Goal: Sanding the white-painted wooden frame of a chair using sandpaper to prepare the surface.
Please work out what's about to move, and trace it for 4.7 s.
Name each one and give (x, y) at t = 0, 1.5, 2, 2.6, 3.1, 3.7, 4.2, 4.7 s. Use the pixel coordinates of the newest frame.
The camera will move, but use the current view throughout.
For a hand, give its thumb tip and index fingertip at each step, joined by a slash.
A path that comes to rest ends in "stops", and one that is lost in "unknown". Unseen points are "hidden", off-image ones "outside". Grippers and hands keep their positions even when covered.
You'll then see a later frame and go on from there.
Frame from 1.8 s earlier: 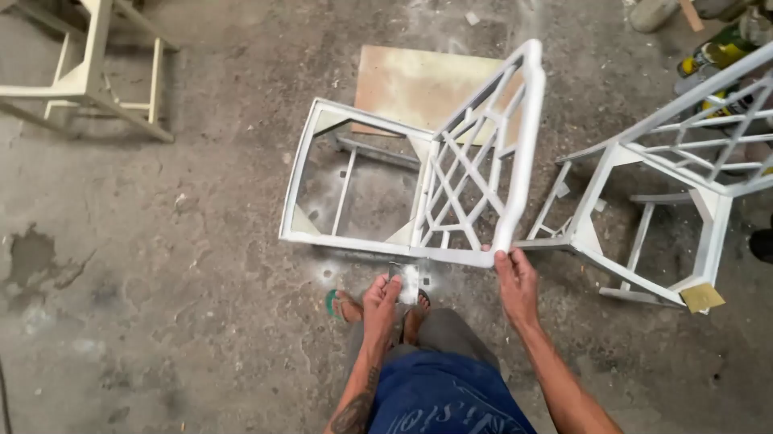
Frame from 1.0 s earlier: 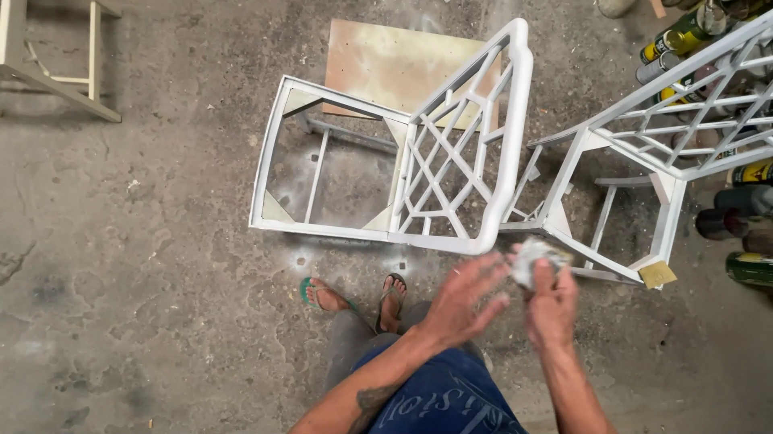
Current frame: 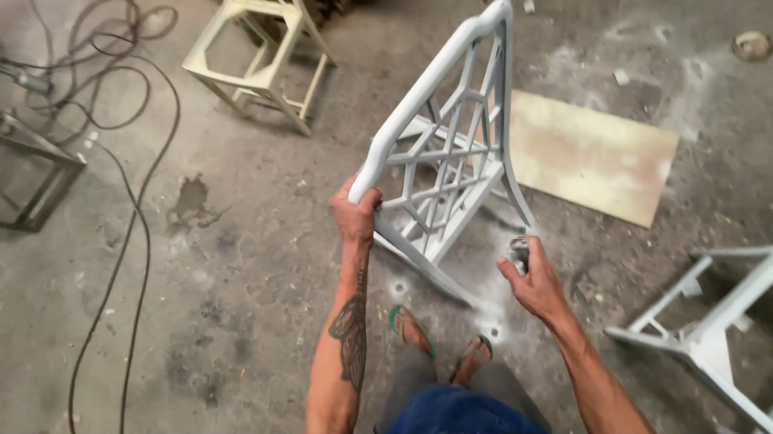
white lattice-back chair frame: (441, 169) (353, 110) (364, 105) (373, 102) stops
worn gray sandpaper piece: (519, 252) (339, 105) (345, 111) (357, 108) (359, 100) (355, 90) (348, 100) (337, 104)
left hand: (376, 191)/(372, 184) (298, 130)/(291, 107) (303, 133)/(297, 109) (298, 126)/(294, 109) (295, 121)/(291, 107) stops
right hand: (496, 262)/(512, 250) (333, 109)/(356, 125) (339, 123)/(338, 109) (351, 128)/(343, 100) (350, 112)/(342, 89) (350, 104)/(343, 80) (344, 116)/(336, 89) (338, 134)/(327, 99)

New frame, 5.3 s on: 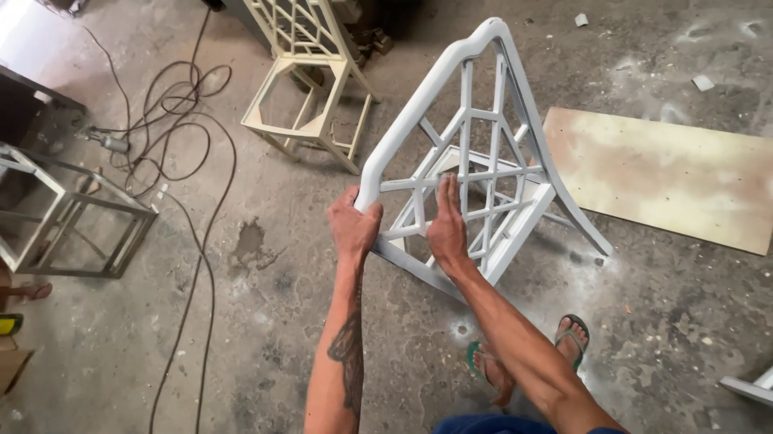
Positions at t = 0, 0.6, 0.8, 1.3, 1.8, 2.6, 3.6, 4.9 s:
white lattice-back chair frame: (467, 181) (474, 180) (477, 180) (477, 178) (478, 180) (476, 176) (484, 182) (483, 168)
worn gray sandpaper piece: (448, 180) (476, 176) (482, 144) (484, 165) (486, 128) (484, 117) (499, 85) (486, 102)
left hand: (376, 206)/(372, 195) (383, 209)/(380, 202) (384, 211)/(380, 206) (388, 212)/(385, 204) (387, 212)/(384, 203) (389, 209)/(387, 200) (393, 216)/(393, 209) (424, 118)/(404, 137)
right hand: (445, 217)/(444, 176) (465, 201)/(468, 174) (474, 168)/(473, 143) (478, 187)/(476, 162) (479, 152)/(480, 125) (479, 148)/(478, 115) (492, 115)/(489, 86) (483, 142)/(479, 100)

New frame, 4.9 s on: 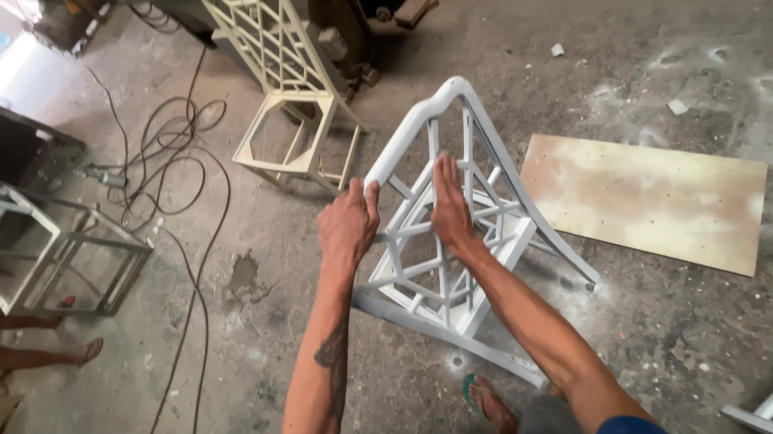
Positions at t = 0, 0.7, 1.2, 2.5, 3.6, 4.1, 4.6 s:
worn gray sandpaper piece: (443, 160) (460, 193) (463, 174) (462, 165) (463, 193) (481, 214) (449, 190)
left hand: (378, 186)/(364, 199) (373, 187)/(361, 203) (382, 192)/(371, 208) (385, 202)/(374, 208) (389, 204)/(375, 213) (378, 196)/(365, 209) (381, 196)/(369, 208)
right hand: (444, 197)/(436, 160) (458, 216)/(454, 180) (452, 173)/(476, 162) (444, 162)/(455, 171) (446, 189)/(453, 199) (475, 215)/(468, 220) (439, 201)/(441, 181)

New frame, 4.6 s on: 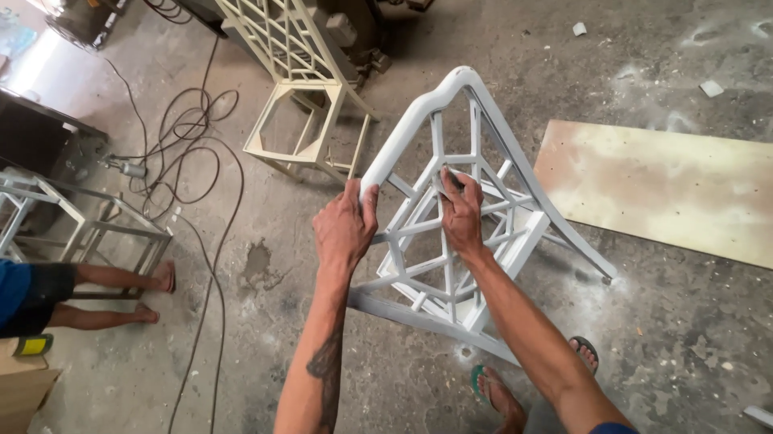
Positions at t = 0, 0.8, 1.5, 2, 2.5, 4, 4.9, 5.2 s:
white lattice-back chair frame: (444, 224) (457, 258) (613, 354) (626, 352) (577, 278) hidden (560, 356) (569, 348)
worn gray sandpaper piece: (451, 181) (518, 232) outside outside (518, 292) (572, 321) (617, 349) (629, 348)
left hand: (374, 189)/(363, 201) (434, 245)/(430, 223) outside/(766, 403) outside (514, 289)/(534, 285) (574, 339)/(581, 312) (614, 360)/(625, 347) (626, 355)/(627, 347)
right hand: (440, 192)/(441, 172) (523, 233)/(511, 224) outside outside (672, 427)/outside unknown

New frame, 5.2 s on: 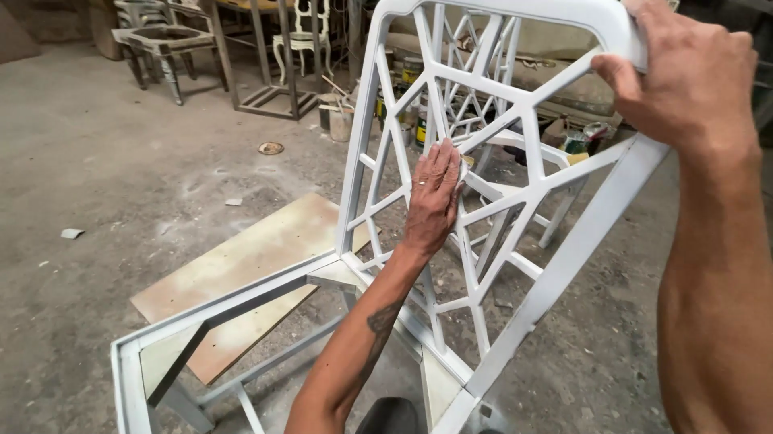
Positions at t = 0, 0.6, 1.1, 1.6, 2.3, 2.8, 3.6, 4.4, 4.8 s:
worn gray sandpaper piece: (455, 163) (462, 148) (445, 166) (407, 169) (426, 131) (441, 134) (430, 96) (425, 86) (446, 83)
left hand: (462, 184)/(457, 151) (454, 178)/(471, 140) (440, 197)/(456, 162) (408, 191)/(410, 156) (447, 131)/(414, 116) (461, 137)/(445, 138) (452, 92)/(442, 100) (446, 87)/(439, 94) (455, 87)/(443, 83)
right hand: (591, 54)/(627, 5) (599, 57)/(635, 8) (599, 54)/(648, 26) (599, 55)/(642, 44) (600, 58)/(641, 9) (597, 61)/(645, 48) (607, 53)/(638, 6) (603, 59)/(636, 5) (606, 57)/(641, 9)

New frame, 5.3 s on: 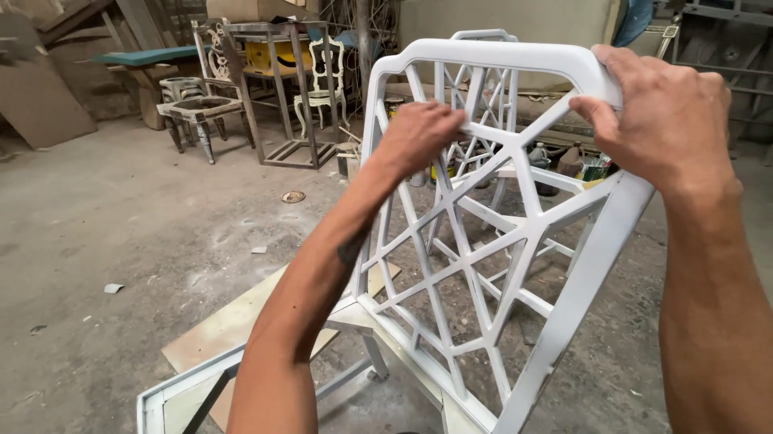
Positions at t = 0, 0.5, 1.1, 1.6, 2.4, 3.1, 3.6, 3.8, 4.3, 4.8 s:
white lattice-back chair frame: (449, 271) (453, 272) (452, 272) (448, 269) (453, 274) (449, 272) (450, 274) (450, 272) (434, 273) (425, 269)
worn gray sandpaper piece: (457, 122) (459, 127) (415, 136) (431, 128) (457, 133) (464, 135) (467, 139) (452, 128) (446, 200) (491, 129)
left hand: (470, 135)/(457, 126) (476, 138)/(459, 131) (418, 121)/(430, 143) (451, 140)/(429, 110) (437, 185)/(455, 121) (443, 180)/(466, 123) (458, 179)/(470, 122) (442, 172)/(453, 113) (444, 215)/(449, 202) (472, 233)/(430, 194)
right hand: (569, 99)/(600, 45) (566, 99)/(594, 48) (566, 101)/(596, 48) (566, 98)/(596, 54) (566, 100)/(598, 51) (569, 100)/(600, 51) (566, 101)/(596, 59) (570, 97)/(600, 59) (583, 100)/(567, 74) (501, 128)/(505, 147)

